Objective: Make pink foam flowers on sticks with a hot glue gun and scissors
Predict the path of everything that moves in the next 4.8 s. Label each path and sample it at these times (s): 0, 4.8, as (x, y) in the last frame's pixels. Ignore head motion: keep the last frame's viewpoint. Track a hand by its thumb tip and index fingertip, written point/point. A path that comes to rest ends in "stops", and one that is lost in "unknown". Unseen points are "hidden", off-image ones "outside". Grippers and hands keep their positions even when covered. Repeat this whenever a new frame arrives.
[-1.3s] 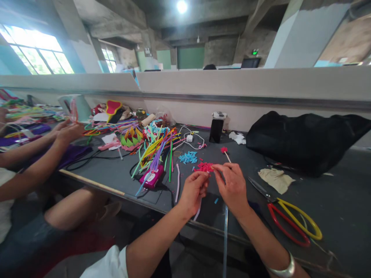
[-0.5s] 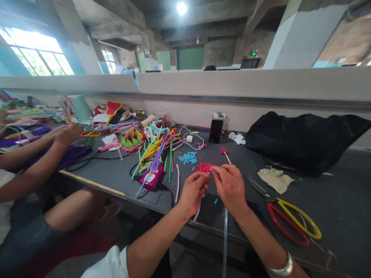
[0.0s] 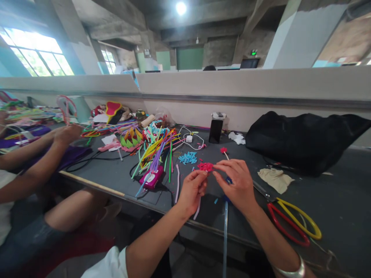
right hand: (216, 172)/(214, 167) (289, 190)/(285, 185)

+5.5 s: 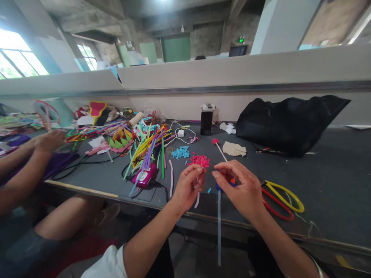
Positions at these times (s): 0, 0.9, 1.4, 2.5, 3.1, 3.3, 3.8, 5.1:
pink flower on lilac pipe-cleaner stem: (198, 195) (199, 188) (194, 182) (197, 175) (200, 178) stops
blue hot glue gun: (223, 185) (223, 185) (224, 183) (241, 171) (234, 173) (234, 174) stops
left hand: (203, 168)/(204, 173) (207, 174)/(205, 176) (195, 163)/(197, 166) (201, 155)/(202, 159) (204, 158)/(203, 161) (205, 159)/(203, 161) stops
right hand: (216, 173)/(214, 170) (216, 175)/(214, 179) (232, 188)/(232, 178) (233, 179)/(229, 181) (225, 181)/(224, 180) (225, 182)/(224, 180) (224, 184)/(226, 176) (224, 186)/(229, 181)

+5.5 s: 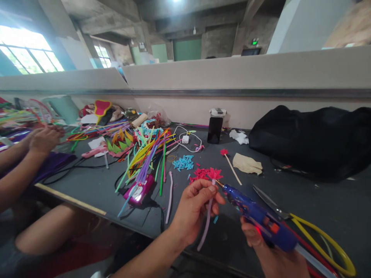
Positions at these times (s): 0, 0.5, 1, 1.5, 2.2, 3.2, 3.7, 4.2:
pink flower on lilac pipe-cleaner stem: (209, 212) (209, 212) (208, 212) (207, 216) (203, 217) (181, 202) (178, 197) (180, 199)
blue hot glue gun: (261, 219) (261, 219) (262, 220) (264, 220) (261, 218) (239, 220) (234, 228) (234, 228)
left hand: (217, 187)/(215, 190) (216, 187)/(215, 190) (216, 186)/(215, 189) (216, 187)/(216, 191) (214, 188)/(215, 193) (192, 175)/(192, 179) (188, 174)/(187, 177) (189, 174)/(190, 179)
right hand: (238, 226)/(244, 216) (240, 227)/(244, 215) (239, 227)/(245, 212) (245, 227)/(244, 218) (246, 219)/(246, 212) (250, 231)/(241, 218) (223, 199)/(219, 196) (191, 184)/(195, 181)

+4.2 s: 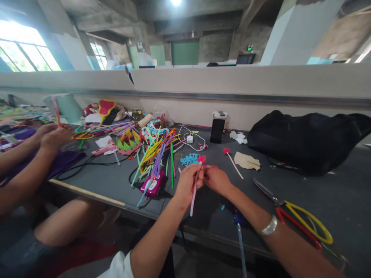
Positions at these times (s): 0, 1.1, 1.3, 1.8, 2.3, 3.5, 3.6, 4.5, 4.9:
pink flower on lilac pipe-cleaner stem: (195, 188) (211, 200) (211, 200) (212, 201) (213, 202) (213, 202) (213, 202) (215, 196) (218, 196)
left hand: (202, 166)/(202, 171) (223, 177)/(223, 181) (223, 176)/(222, 181) (226, 177)/(224, 181) (228, 178)/(226, 183) stops
right hand: (200, 177)/(202, 176) (232, 179)/(227, 178) (232, 179)/(229, 176) (233, 177)/(234, 177) (234, 177)/(235, 177) (235, 177)/(237, 177) (235, 177)/(236, 177) (240, 176)/(242, 172) (236, 179)/(234, 173)

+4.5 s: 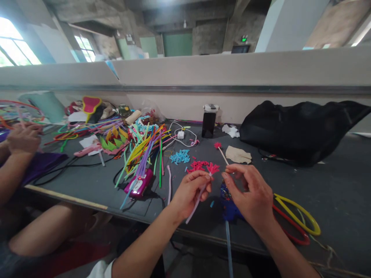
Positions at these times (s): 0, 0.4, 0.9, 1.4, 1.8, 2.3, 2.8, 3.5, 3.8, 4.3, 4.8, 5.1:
blue hot glue gun: (230, 207) (230, 207) (230, 207) (230, 207) (229, 206) (260, 183) (245, 187) stops
left hand: (211, 177)/(211, 179) (213, 178)/(213, 182) (212, 175)/(213, 178) (204, 170)/(206, 174) (205, 169)/(207, 174) (204, 169)/(206, 173) (206, 171)/(209, 176) stops
right hand: (225, 174)/(227, 169) (222, 177)/(219, 171) (228, 178)/(226, 171) (244, 201)/(238, 184) (245, 218)/(231, 194) (257, 193)/(250, 189) (238, 198)/(234, 195) (236, 197)/(236, 196) (236, 197)/(236, 196) (235, 197)/(236, 197) stops

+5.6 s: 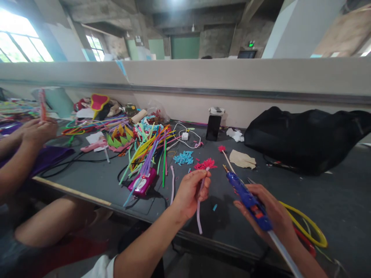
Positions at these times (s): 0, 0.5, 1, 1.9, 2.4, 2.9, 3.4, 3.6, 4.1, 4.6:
pink flower on lilac pipe-cleaner stem: (199, 197) (188, 187) (187, 185) (201, 194) (208, 202) stops
blue hot glue gun: (249, 201) (231, 201) stops
left hand: (208, 171)/(209, 175) (196, 164)/(195, 167) (193, 163)/(194, 166) (210, 171)/(211, 176) (220, 178)/(220, 184) (222, 179)/(222, 186) (222, 180)/(222, 187) (223, 181)/(223, 188) (223, 182)/(223, 189) (221, 179)/(221, 185)
right hand: (239, 203)/(241, 195) (237, 212)/(236, 201) (208, 172)/(201, 175) (230, 178)/(228, 176) (228, 180)/(227, 179) (229, 180)/(227, 179) (229, 179)/(228, 179) (229, 179)/(228, 180) (229, 179)/(227, 180) (233, 179)/(234, 173)

